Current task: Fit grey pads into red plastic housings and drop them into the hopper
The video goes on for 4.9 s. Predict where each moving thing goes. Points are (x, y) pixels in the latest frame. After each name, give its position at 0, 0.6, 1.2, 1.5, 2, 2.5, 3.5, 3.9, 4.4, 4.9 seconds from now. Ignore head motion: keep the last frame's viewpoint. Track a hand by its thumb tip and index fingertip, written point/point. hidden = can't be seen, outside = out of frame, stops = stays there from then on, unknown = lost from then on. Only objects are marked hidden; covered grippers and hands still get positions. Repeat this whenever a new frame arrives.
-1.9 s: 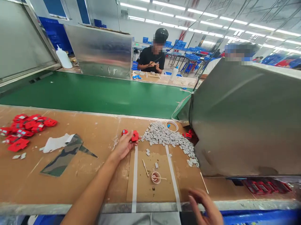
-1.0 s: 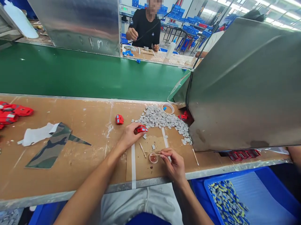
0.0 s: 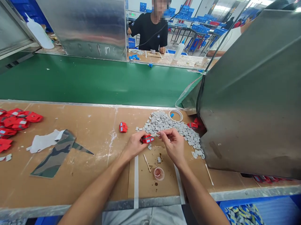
wooden glue applicator stick: (158, 134) (154, 135) (171, 166) (163, 175) stops
small grey pad: hidden hidden hidden hidden hidden (164, 131) (157, 138) (157, 141) (155, 141) (153, 140)
left hand: (149, 141)/(149, 140) (149, 141)/(148, 142) (150, 142)/(150, 139) (150, 141)/(149, 137) (150, 141)/(149, 137) (151, 139)/(151, 133) (154, 143)/(154, 137) (154, 144)/(154, 138) (153, 145)/(154, 139) (149, 143)/(152, 140)
right hand: (160, 132)/(160, 135) (157, 134)/(157, 137) (177, 163)/(178, 167) (166, 172)/(163, 165) (165, 136)/(164, 136) (167, 132)/(162, 133) (157, 139)/(157, 139) (156, 140)/(157, 143) (158, 142)/(157, 146) (154, 141)/(153, 141)

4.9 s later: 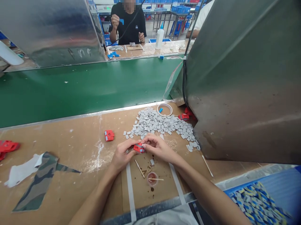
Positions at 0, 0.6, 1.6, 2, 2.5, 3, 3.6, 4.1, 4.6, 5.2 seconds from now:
red plastic housing: (139, 148) (138, 151) (141, 143) (141, 143) (136, 143) (135, 146) (259, 171) (257, 161) stops
red plastic housing: (110, 135) (110, 135) (110, 135) (110, 135) (110, 135) (110, 135) (107, 137) (116, 140) (128, 141) (132, 143)
left hand: (138, 148)/(140, 144) (134, 150)/(141, 147) (139, 146)/(138, 146) (138, 147)/(137, 149) (138, 146)/(138, 138) (139, 150)/(141, 141) (111, 134)/(110, 133) (119, 139)/(116, 132) (134, 146)/(131, 136) (137, 148)/(133, 142)
right hand: (142, 146)/(141, 146) (140, 147)/(141, 149) (138, 148)/(136, 142) (138, 149)/(137, 142) (141, 143)/(139, 143) (140, 147)/(140, 150) (267, 176)/(260, 173) (260, 174)/(256, 170) (164, 183)/(160, 171) (159, 177)/(159, 180)

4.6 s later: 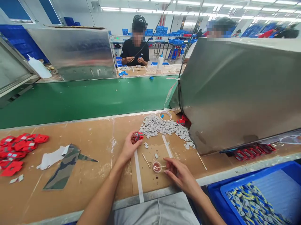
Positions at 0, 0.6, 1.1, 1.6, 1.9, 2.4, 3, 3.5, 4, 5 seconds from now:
red plastic housing: (138, 136) (141, 138) (137, 138) (140, 139) (143, 142) (144, 143) (144, 142) (142, 141) stops
wooden glue applicator stick: (161, 167) (160, 163) (163, 165) (155, 136) (149, 135) (146, 138) (146, 138) (162, 167) stops
left hand: (143, 140)/(140, 133) (145, 141)/(142, 138) (136, 133)/(140, 132) (145, 144)/(144, 139) (147, 143)/(144, 142) (147, 143)/(143, 143) (147, 143)/(143, 142) (145, 143)/(145, 141) (146, 143)/(145, 140) (143, 140)/(144, 135)
right hand: (166, 169)/(163, 161) (163, 162)/(163, 164) (168, 161)/(168, 164) (159, 132)/(161, 136) (151, 133)/(153, 136) (148, 136)/(149, 139) (147, 136)/(149, 140) (163, 167)/(163, 168) (170, 134)/(168, 133) (149, 134)/(149, 135)

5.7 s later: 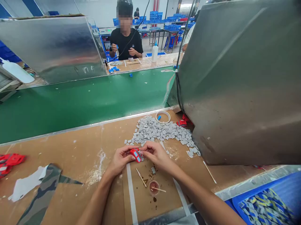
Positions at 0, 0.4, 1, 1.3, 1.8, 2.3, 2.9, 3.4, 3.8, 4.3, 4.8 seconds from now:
red plastic housing: (136, 154) (137, 153) (137, 154) (137, 155) (135, 161) (134, 153) (138, 148) (139, 149) (139, 152) stops
small grey pad: (140, 153) (140, 150) (139, 151) (139, 151) (136, 150) (133, 149) (138, 145) (139, 149) (139, 152) stops
left hand: (137, 157)/(138, 149) (138, 156)/(138, 149) (138, 156)/(138, 149) (137, 156)/(138, 149) (133, 161)/(140, 154) (132, 155)/(132, 149) (137, 155)/(137, 148) (135, 152)/(136, 152) (135, 156)/(136, 156) stops
right hand: (140, 152)/(141, 155) (141, 152)/(140, 155) (140, 152)/(138, 152) (138, 154)/(141, 156) (138, 159)/(142, 161) (137, 158)/(135, 151) (138, 153)/(135, 144) (139, 154)/(134, 146) (138, 157)/(132, 149) (138, 156)/(133, 146) (137, 158)/(132, 148)

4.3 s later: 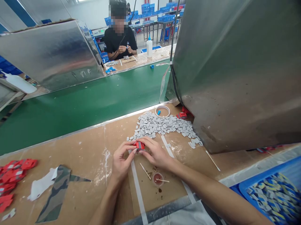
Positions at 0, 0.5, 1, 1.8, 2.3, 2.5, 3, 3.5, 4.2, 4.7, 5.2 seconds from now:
left hand: (136, 150)/(138, 149) (136, 150)/(137, 150) (136, 150)/(136, 147) (138, 150)/(140, 143) (138, 150)/(139, 143) (139, 149)/(139, 143) (138, 150)/(140, 145) (138, 148)/(139, 143) (140, 147)/(141, 147) (139, 147)/(140, 148) (139, 147)/(140, 145)
right hand: (140, 151)/(134, 143) (139, 153)/(133, 145) (139, 152)/(136, 144) (140, 148)/(140, 149) stops

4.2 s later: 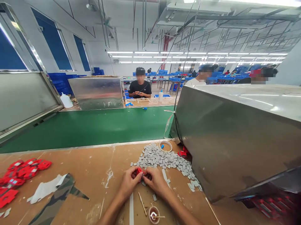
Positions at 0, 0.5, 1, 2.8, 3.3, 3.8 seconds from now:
row of red housings: (275, 204) (275, 204) (275, 204) (289, 196) outside outside
right hand: (143, 176)/(143, 180) (141, 174)/(142, 178) (140, 173)/(143, 177) (247, 192)/(274, 190) (275, 187)/outside (280, 170)/outside

